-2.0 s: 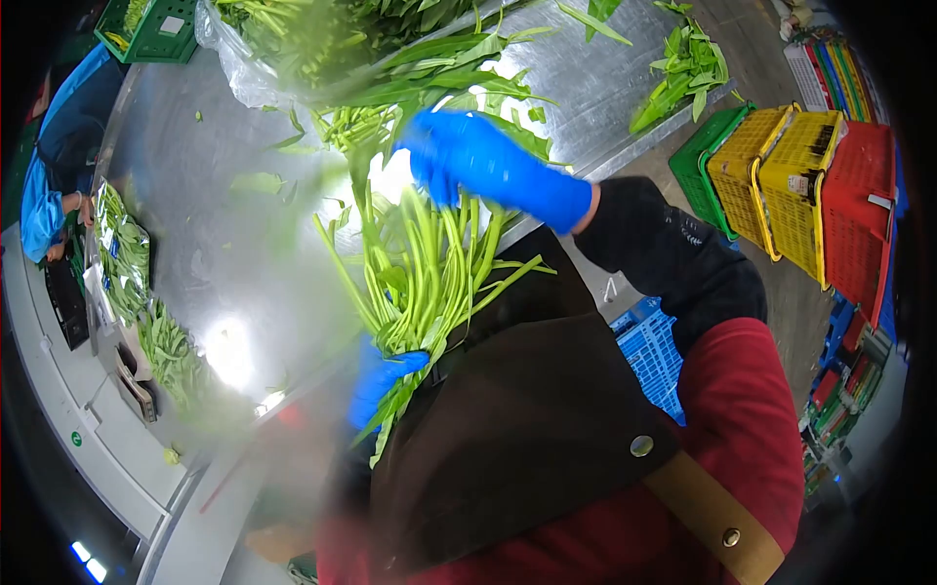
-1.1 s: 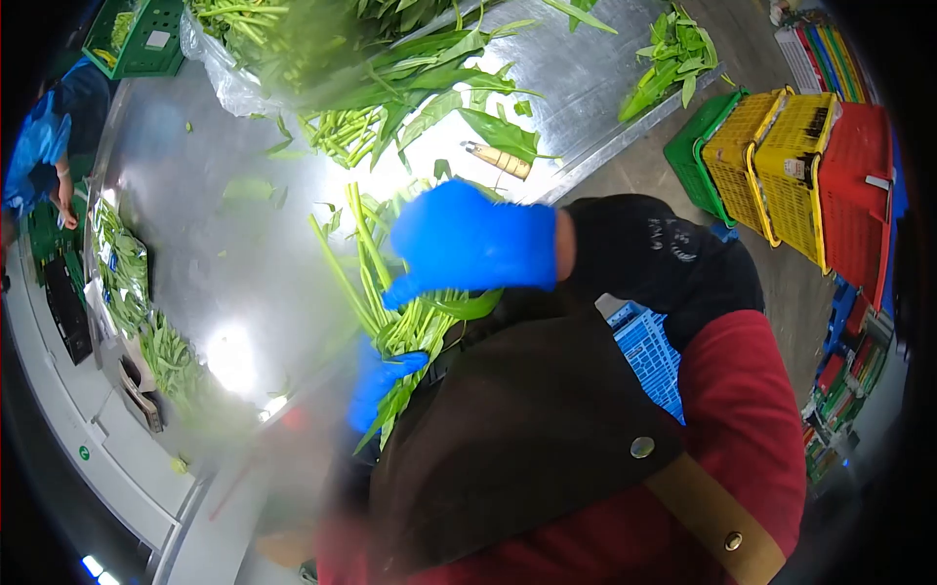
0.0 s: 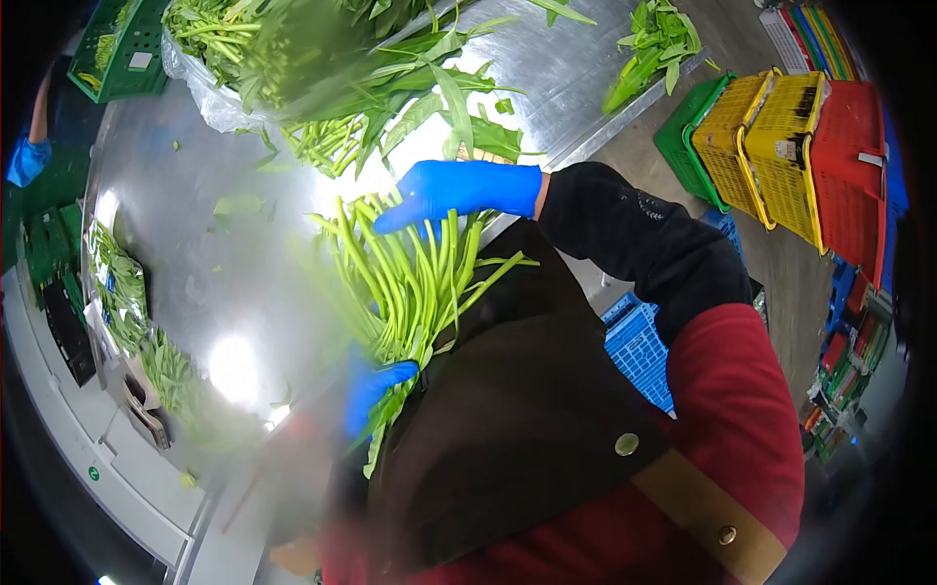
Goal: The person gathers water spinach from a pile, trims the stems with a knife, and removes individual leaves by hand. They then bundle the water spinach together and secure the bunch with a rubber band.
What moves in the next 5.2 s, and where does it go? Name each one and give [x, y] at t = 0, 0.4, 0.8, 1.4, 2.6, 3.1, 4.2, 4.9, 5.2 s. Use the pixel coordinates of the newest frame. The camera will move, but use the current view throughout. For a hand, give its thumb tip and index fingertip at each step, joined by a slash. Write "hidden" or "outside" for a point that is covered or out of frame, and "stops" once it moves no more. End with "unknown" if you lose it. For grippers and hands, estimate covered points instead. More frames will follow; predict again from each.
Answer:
bunch of water spinach: [410, 292] [400, 291] [404, 295] [408, 297] [419, 310] [390, 340] [297, 256] [283, 264] [269, 257]
left hand: [406, 363]/[397, 334] [390, 364]/[400, 354] [390, 368]/[401, 358] [404, 378]/[383, 332] [419, 375]/[417, 322] [336, 325]/[338, 277] [341, 301]/[344, 277] [347, 322]/[343, 296] [312, 329]/[313, 305]
right hand: [393, 216]/[407, 218] [458, 248]/[451, 248] [460, 133]/[448, 124] [443, 169]/[426, 156] [326, 187]/[282, 140] [497, 320]/[448, 294] [356, 303]/[356, 289] [352, 308]/[341, 284] [354, 273]/[351, 259]

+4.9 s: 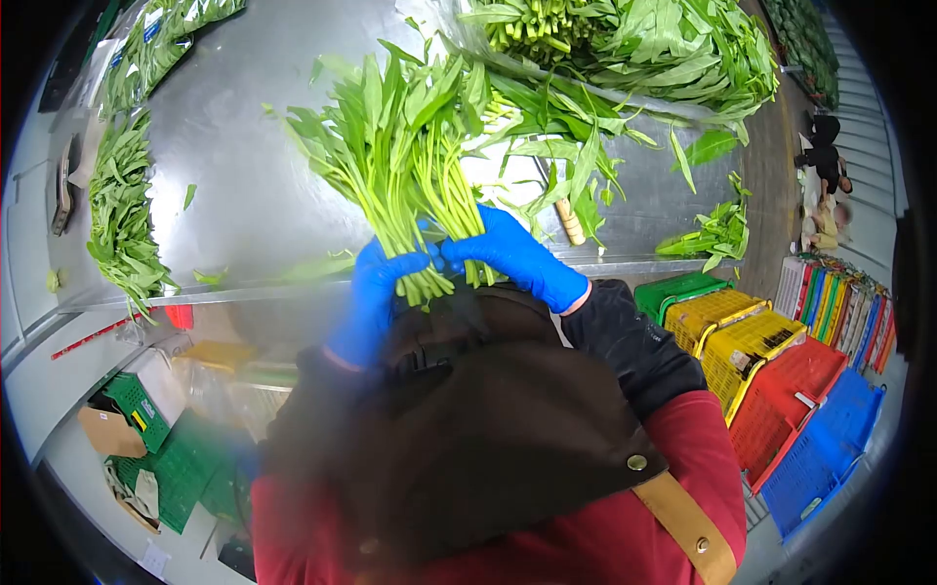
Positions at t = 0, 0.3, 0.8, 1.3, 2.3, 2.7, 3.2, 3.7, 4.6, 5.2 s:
bunch of water spinach: [403, 161] [388, 143] [476, 69] [378, 162] [368, 152] [377, 152] [375, 155] [374, 156] [377, 155] [383, 165]
left hand: [421, 259]/[426, 234] [366, 238]/[372, 217] [285, 224]/[282, 200] [396, 245]/[405, 228] [432, 264]/[425, 222] [433, 266]/[432, 234] [429, 265]/[427, 223] [414, 287]/[429, 241] [398, 256]/[416, 226] [389, 233]/[419, 215]
right hand: [444, 252]/[435, 223] [461, 225]/[457, 211] [460, 183]/[452, 150] [402, 236]/[413, 197] [394, 237]/[399, 223] [412, 246]/[416, 231] [413, 232]/[407, 206] [385, 230]/[388, 215] [412, 194]/[405, 200] [466, 201]/[454, 180]

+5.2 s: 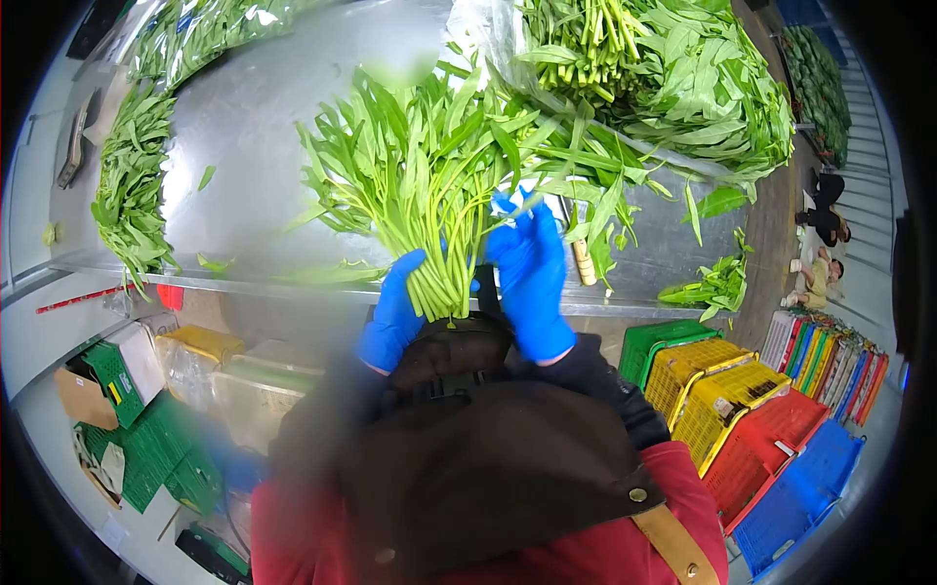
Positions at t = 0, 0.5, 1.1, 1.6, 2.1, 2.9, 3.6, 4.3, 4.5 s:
bunch of water spinach: [422, 183] [415, 180] [416, 179] [411, 183] [417, 181] [420, 189] [426, 186] [433, 184] [442, 186]
left hand: [420, 252]/[448, 238] [422, 281]/[437, 259] [433, 290]/[444, 253] [430, 295]/[443, 254] [431, 297]/[445, 255] [430, 302]/[441, 261] [428, 301]/[443, 260] [430, 289]/[448, 250] [450, 279]/[453, 245]
right hand: [508, 235]/[497, 211] [417, 236]/[413, 207] [414, 197]/[407, 181] [386, 184]/[386, 175] [390, 194]/[387, 186] [390, 199]/[390, 194] [543, 138]/[541, 117] [489, 233]/[496, 204] [480, 256]/[482, 243]

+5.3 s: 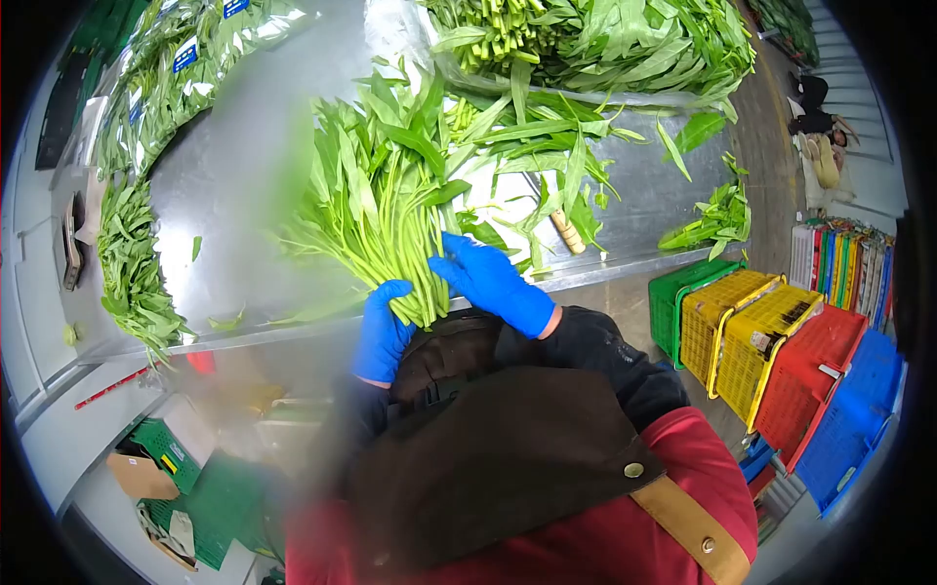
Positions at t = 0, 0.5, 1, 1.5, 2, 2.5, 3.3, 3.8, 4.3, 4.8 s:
bunch of water spinach: [381, 197] [383, 202] [379, 196] [382, 188] [380, 187] [375, 186] [140, 236] [298, 222] [297, 224] [361, 152]
left hand: [406, 287]/[417, 257] [406, 289]/[423, 255] [427, 276]/[419, 246] [438, 274]/[428, 246] [435, 275]/[427, 249] [428, 280]/[427, 249] [221, 282]/[201, 260] [258, 297]/[255, 274] [264, 299]/[259, 276] [335, 273]/[319, 253]
right hand: [438, 262]/[443, 238] [430, 251]/[437, 250] [441, 256]/[445, 226] [442, 249]/[454, 252] [437, 269]/[453, 265] [454, 250]/[453, 233] [462, 217]/[464, 185] [454, 220]/[455, 190] [459, 209]/[457, 187] [327, 259]/[323, 244]

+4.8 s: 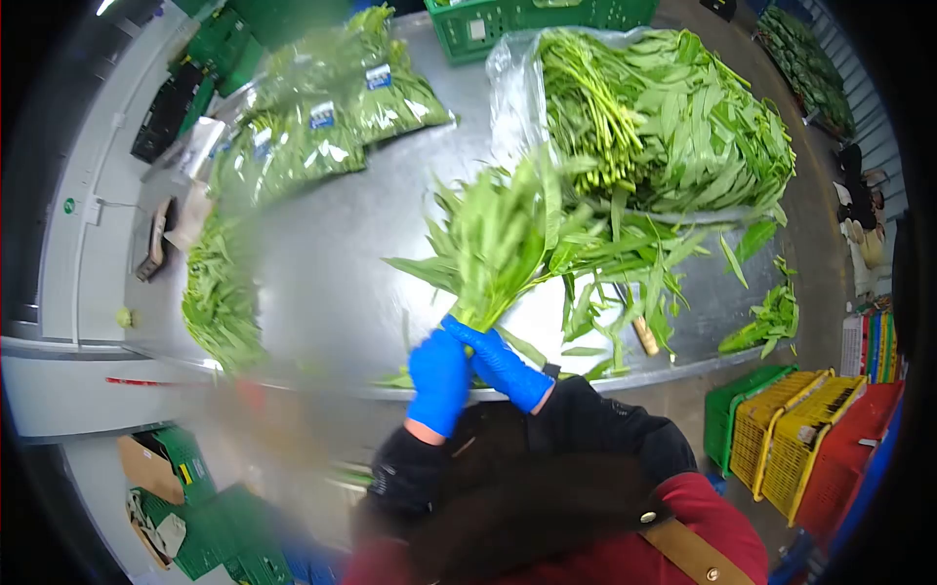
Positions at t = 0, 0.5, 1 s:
bunch of water spinach: [495, 249] [507, 224] [530, 201]
left hand: [454, 346]/[444, 326] [496, 354]/[452, 302] [466, 343]/[464, 309]
right hand: [455, 331]/[447, 319] [481, 292]/[476, 283] [507, 262]/[502, 250]

